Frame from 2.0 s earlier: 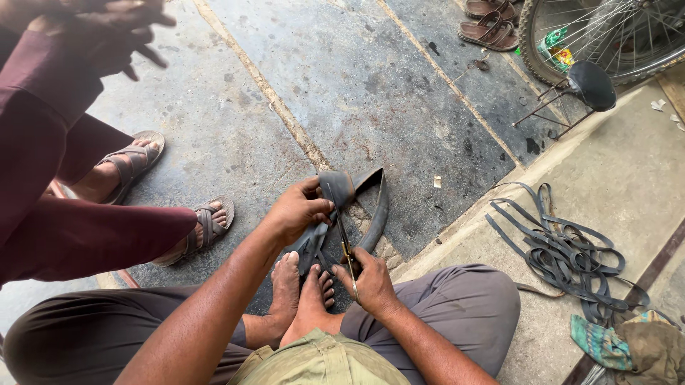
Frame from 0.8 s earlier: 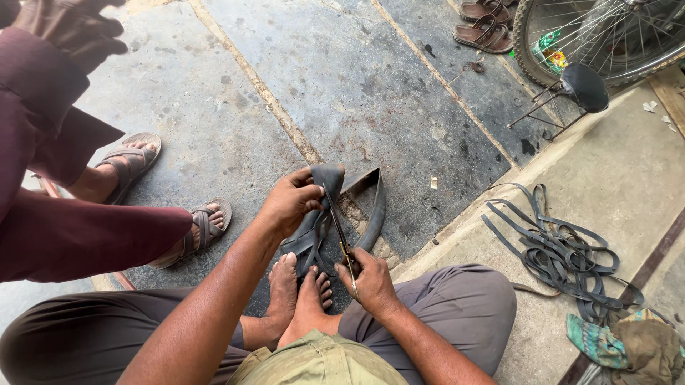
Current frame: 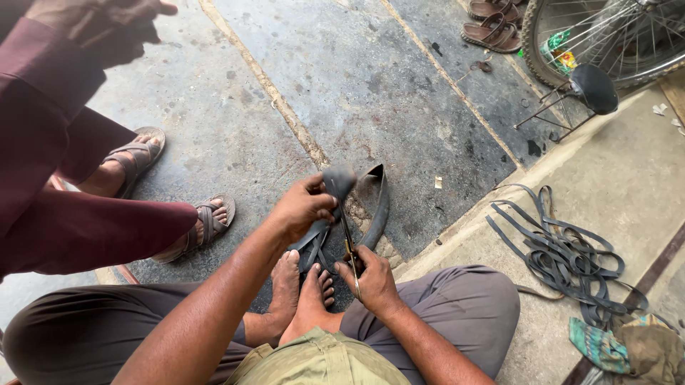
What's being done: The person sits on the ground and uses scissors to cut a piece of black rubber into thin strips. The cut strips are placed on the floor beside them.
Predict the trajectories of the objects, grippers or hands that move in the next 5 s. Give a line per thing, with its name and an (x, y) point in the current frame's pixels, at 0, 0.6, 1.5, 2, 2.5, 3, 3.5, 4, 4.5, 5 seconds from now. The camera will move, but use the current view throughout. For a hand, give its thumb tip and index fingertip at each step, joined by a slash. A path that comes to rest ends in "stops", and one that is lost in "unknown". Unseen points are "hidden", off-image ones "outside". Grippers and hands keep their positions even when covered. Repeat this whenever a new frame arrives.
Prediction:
left hand: (334, 202)/(340, 181) (331, 194)/(335, 172) (340, 202)/(344, 181) (334, 201)/(339, 174) (328, 189)/(332, 172) (334, 198)/(340, 177) (334, 203)/(341, 179) (326, 189)/(332, 172) (333, 197)/(338, 177) (331, 193)/(337, 172)

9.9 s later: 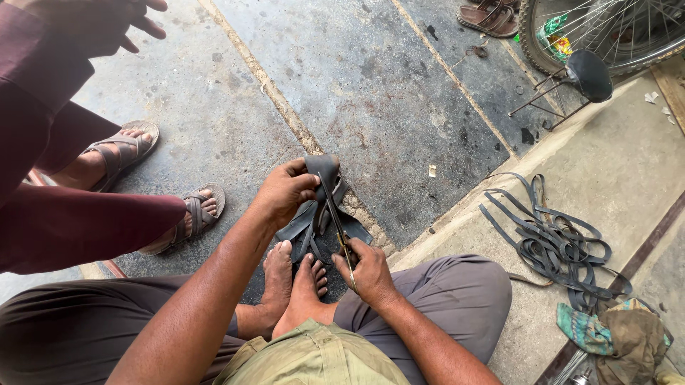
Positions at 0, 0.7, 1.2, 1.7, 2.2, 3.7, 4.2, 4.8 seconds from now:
left hand: (318, 180)/(325, 166) (319, 181)/(325, 168) (325, 193)/(330, 172) (328, 194)/(333, 175) (322, 185)/(327, 168) (329, 192)/(335, 171) (322, 180)/(325, 163) (328, 190)/(333, 169)

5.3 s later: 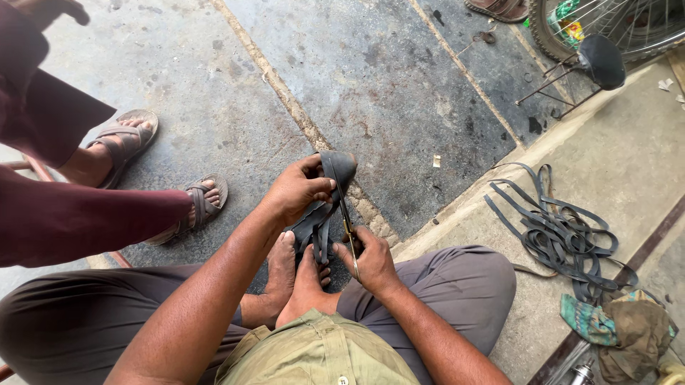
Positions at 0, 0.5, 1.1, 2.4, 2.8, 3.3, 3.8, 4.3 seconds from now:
black rubber inner tube: (338, 171) (335, 170) (330, 165) (324, 169) (348, 175) (406, 169) (391, 146) (366, 131)
metal scissors with brass handles: (348, 226) (346, 226) (345, 227) (343, 231) (362, 246) (396, 249) (379, 215) (365, 204)
left hand: (332, 184)/(336, 164) (328, 181)/(336, 163) (323, 171)/(329, 155) (319, 172)/(325, 160) (344, 183)/(351, 168) (398, 188)/(407, 161) (381, 170)/(386, 149) (356, 136)/(363, 121)
right hand: (335, 247)/(346, 238) (335, 248)/(345, 238) (338, 248)/(349, 241) (333, 248)/(341, 234) (350, 267)/(361, 258) (382, 271)/(390, 261) (362, 235)/(373, 226) (351, 226)/(360, 217)

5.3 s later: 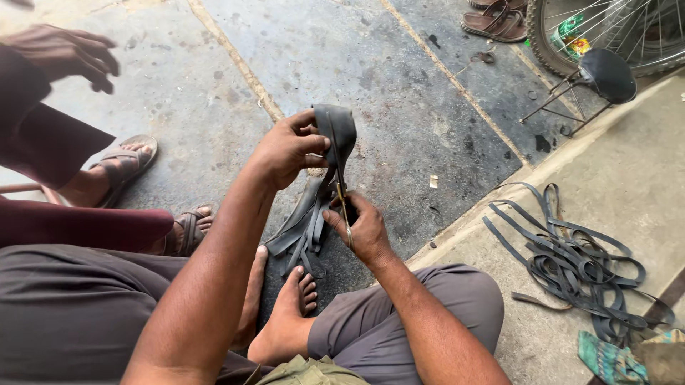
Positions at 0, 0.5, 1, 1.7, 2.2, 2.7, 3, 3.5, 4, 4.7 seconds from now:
left hand: (328, 141)/(333, 117) (318, 134)/(326, 118) (317, 128)/(324, 112) (324, 138)/(330, 111) (320, 139)/(326, 118) (320, 136)/(327, 116) (324, 144)/(329, 122) (324, 131)/(327, 118) (328, 141)/(323, 135) (328, 144)/(323, 136)

